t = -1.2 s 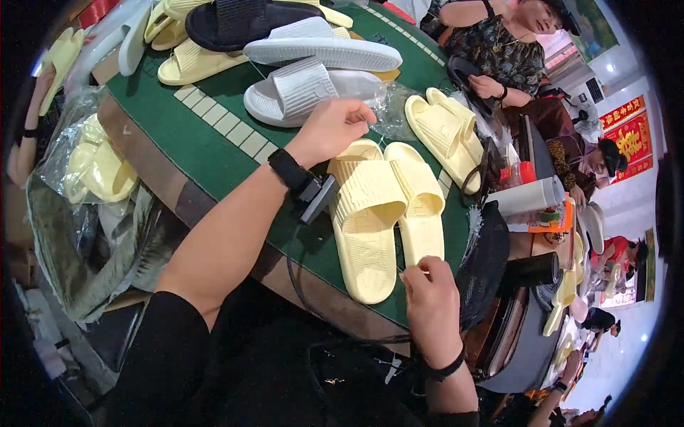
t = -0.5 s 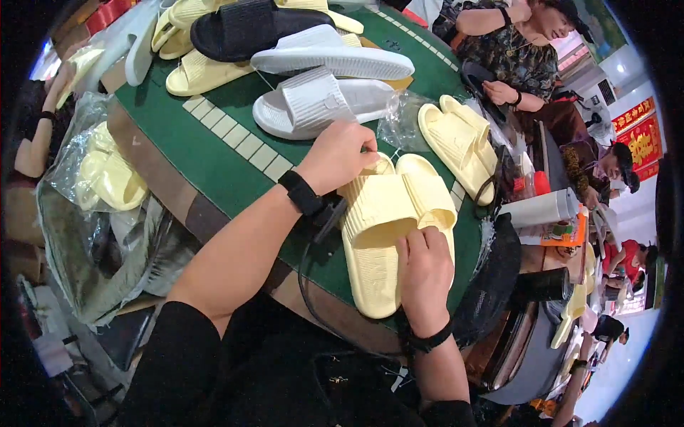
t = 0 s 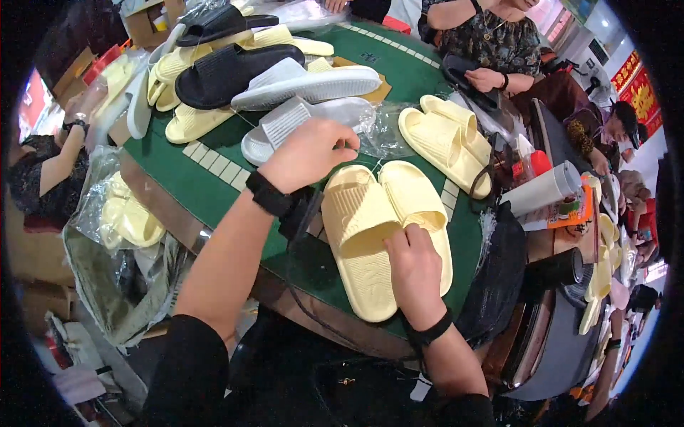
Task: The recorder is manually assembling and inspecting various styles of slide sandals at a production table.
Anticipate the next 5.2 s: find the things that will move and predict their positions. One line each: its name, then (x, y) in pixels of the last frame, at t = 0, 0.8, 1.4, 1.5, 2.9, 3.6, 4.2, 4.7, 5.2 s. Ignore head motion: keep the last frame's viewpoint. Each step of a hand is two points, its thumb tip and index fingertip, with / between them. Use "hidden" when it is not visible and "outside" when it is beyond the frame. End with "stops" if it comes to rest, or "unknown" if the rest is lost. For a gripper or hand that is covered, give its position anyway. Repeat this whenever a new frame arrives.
pale yellow slide sandal: (361, 239) (354, 240) (353, 242) (353, 242) (364, 244) (344, 240) (344, 240) (344, 250) (345, 249)
thin plastic tie string: (373, 164) (375, 167) (375, 173) (375, 173) hidden hidden (357, 164) (357, 170) (363, 168)
left hand: (352, 153)/(351, 146) (371, 161)/(367, 159) (362, 175)/(362, 174) (360, 175)/(361, 174) (366, 169)/(368, 165) (336, 163)/(339, 160) (342, 157)/(343, 155) (349, 167)/(348, 167) (350, 157)/(353, 162)
right hand: (391, 245)/(398, 246) (395, 249)/(396, 244) (394, 247)/(396, 243) (394, 247)/(396, 243) (384, 174)/(383, 163) (375, 169)/(377, 167) (370, 175)/(370, 168) (368, 176)/(371, 175) (370, 175)/(374, 175)

